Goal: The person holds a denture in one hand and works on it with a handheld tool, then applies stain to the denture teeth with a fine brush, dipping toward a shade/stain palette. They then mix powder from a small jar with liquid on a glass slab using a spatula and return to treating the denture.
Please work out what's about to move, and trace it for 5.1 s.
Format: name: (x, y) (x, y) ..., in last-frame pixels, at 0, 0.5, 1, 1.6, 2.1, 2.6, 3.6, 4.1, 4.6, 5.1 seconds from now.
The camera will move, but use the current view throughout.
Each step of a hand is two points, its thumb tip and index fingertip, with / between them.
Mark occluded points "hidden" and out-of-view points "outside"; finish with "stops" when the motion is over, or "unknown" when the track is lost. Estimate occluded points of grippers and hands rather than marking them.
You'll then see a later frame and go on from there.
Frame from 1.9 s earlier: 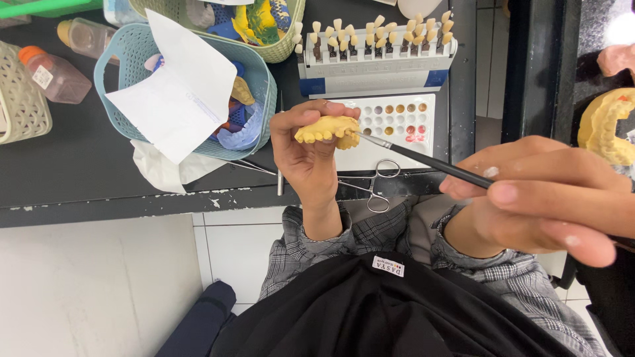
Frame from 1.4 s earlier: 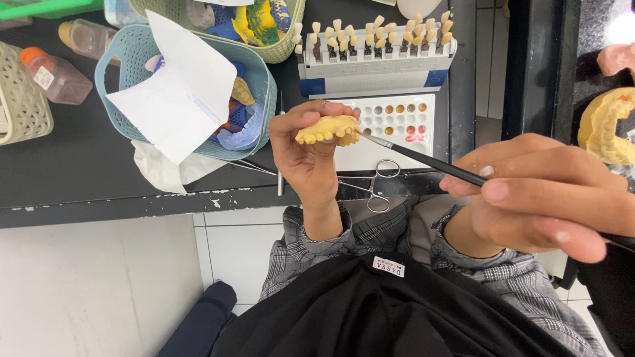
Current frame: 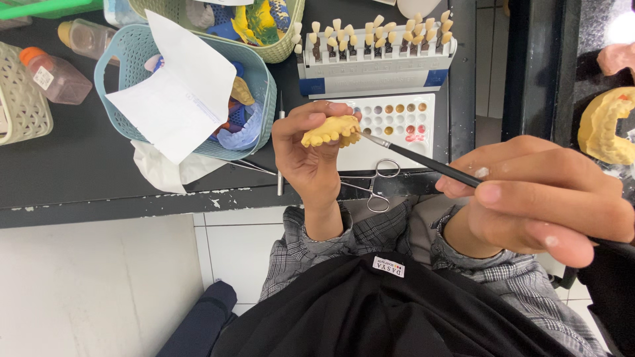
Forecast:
yellow dental arch model: (331, 129) (337, 128) (337, 129) (337, 130) (330, 146) (351, 235) (388, 341) outside outside (399, 326)
black fine-tipped brush: (449, 173) (449, 182) (448, 179) (448, 174) (521, 176) (615, 196) (597, 341) (633, 355) (623, 347) outside
left hand: (333, 134)/(319, 116) (335, 130)/(327, 106) (335, 136)/(325, 107) (335, 136)/(327, 109) (322, 140)/(310, 121) (367, 223)/(328, 178) (458, 317)/(446, 305) outside/(443, 305) (464, 316)/(461, 306) (395, 260)/(338, 252)
right hand: (540, 236)/(520, 188) (539, 225)/(513, 184) (527, 224)/(515, 184) (549, 229)/(505, 180) outside/(583, 191) outside outside outside outside unknown

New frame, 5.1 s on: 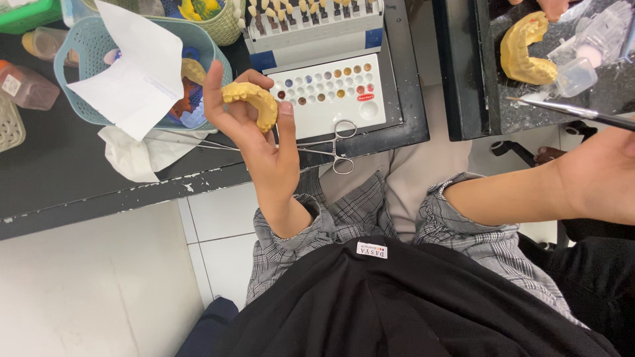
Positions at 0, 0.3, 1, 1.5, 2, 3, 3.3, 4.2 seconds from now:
yellow dental arch model: (257, 99) (254, 105) (266, 114) (258, 106) (262, 105) (260, 112) stops
black fine-tipped brush: (558, 105) (591, 100) (497, 94) (475, 95) (503, 80) (492, 132) (507, 125) (370, 207)
left hand: (287, 103)/(218, 76) (281, 119)/(229, 88) (279, 144)/(242, 97) (266, 138)/(231, 97) (268, 141)/(238, 98) (283, 124)/(285, 110) (306, 122)/(304, 117) (312, 195)/(306, 180)

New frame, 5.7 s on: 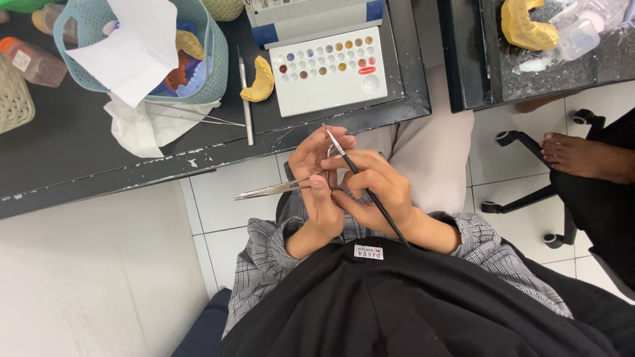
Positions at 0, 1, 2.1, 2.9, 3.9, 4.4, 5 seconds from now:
black fine-tipped brush: (369, 191) (318, 170) (401, 80) (398, 67) (389, 76) (383, 103) (251, 107)
steel ring-handled forceps: (293, 185) (245, 143) (369, 35) (373, 25) (361, 44) stops
steel tweezers: (196, 117) (196, 117) (196, 117) (196, 117) (193, 115) (175, 103) (109, 151)
left hand: (319, 181)/(320, 136) (239, 159)/(226, 114) (248, 96)/(233, 74) (216, 84)/(189, 66) (181, 109)/(178, 94) (162, 109)/(159, 99) (34, 186)/(32, 188)
right hand: (331, 193)/(354, 188) (259, 171)/(283, 172) (353, 71)/(384, 52) (370, 56)/(378, 38) (349, 62)/(363, 54) (331, 59)/(346, 58) (195, 155)/(167, 132)

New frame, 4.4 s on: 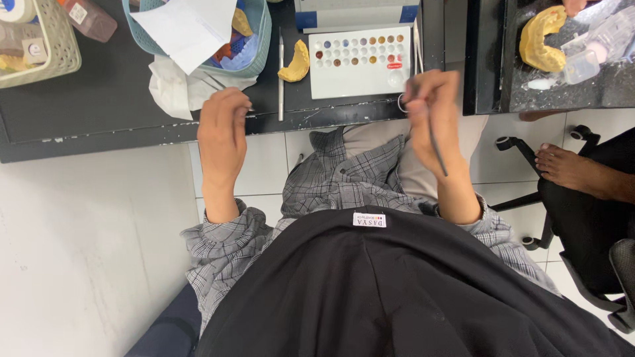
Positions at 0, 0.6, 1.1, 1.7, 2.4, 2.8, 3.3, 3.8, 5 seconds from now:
black fine-tipped brush: (431, 129) (308, 111) (227, 99) stops
steel tweezers: (220, 87) (154, 129) (212, 131) (572, 111) (489, 172) (488, 162) (626, 86) outside hidden
left hand: (240, 110)/(241, 103) (142, 170)/(135, 171) (175, 176)/(174, 165) (326, 132)/(318, 124) (318, 116)/(313, 115) (287, 111)/(285, 114) (323, 114)/(322, 114) (319, 114)/(320, 113) (297, 112)/(297, 113)
right hand: (403, 95)/(414, 94) (257, 150)/(239, 130) (243, 161)/(217, 111) (584, 123)/(553, 108) (451, 167)/(450, 158) (465, 154)/(477, 144) (612, 114)/(604, 88) (624, 51)/(622, 50) unknown

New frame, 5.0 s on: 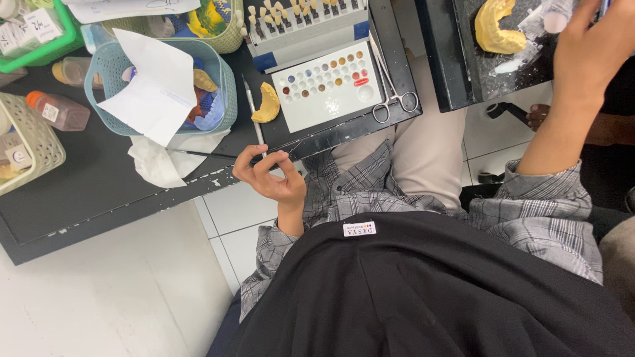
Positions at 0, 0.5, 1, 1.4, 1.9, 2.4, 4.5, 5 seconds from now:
lilac plastic spatula: hidden hidden hidden (461, 105) (349, 140) (197, 186) (276, 198) (283, 202)
left hand: (281, 153)/(282, 154) (269, 155)/(269, 155) (278, 159)/(277, 160) (372, 150)/(370, 133) (334, 146)/(342, 131) (174, 167)/(147, 167) unknown

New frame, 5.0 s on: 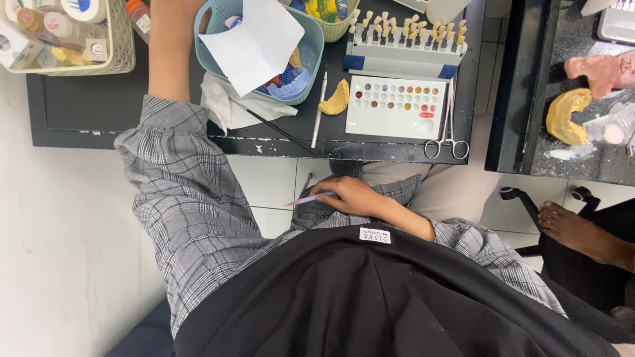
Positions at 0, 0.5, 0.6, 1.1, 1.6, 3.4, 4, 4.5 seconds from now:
lilac plastic spatula: (314, 198) (348, 160) (371, 144) (431, 136) (448, 124) hidden hidden (556, 220)
small clear flip-top powder jar: hidden (127, 15) (178, 43) (394, 155) (419, 182) (320, 186) (337, 200) (371, 225)
right hand: (318, 200)/(312, 194) (362, 173)/(357, 164) (376, 156)/(372, 147) (393, 158)/(398, 122) (428, 148)/(431, 141) unknown

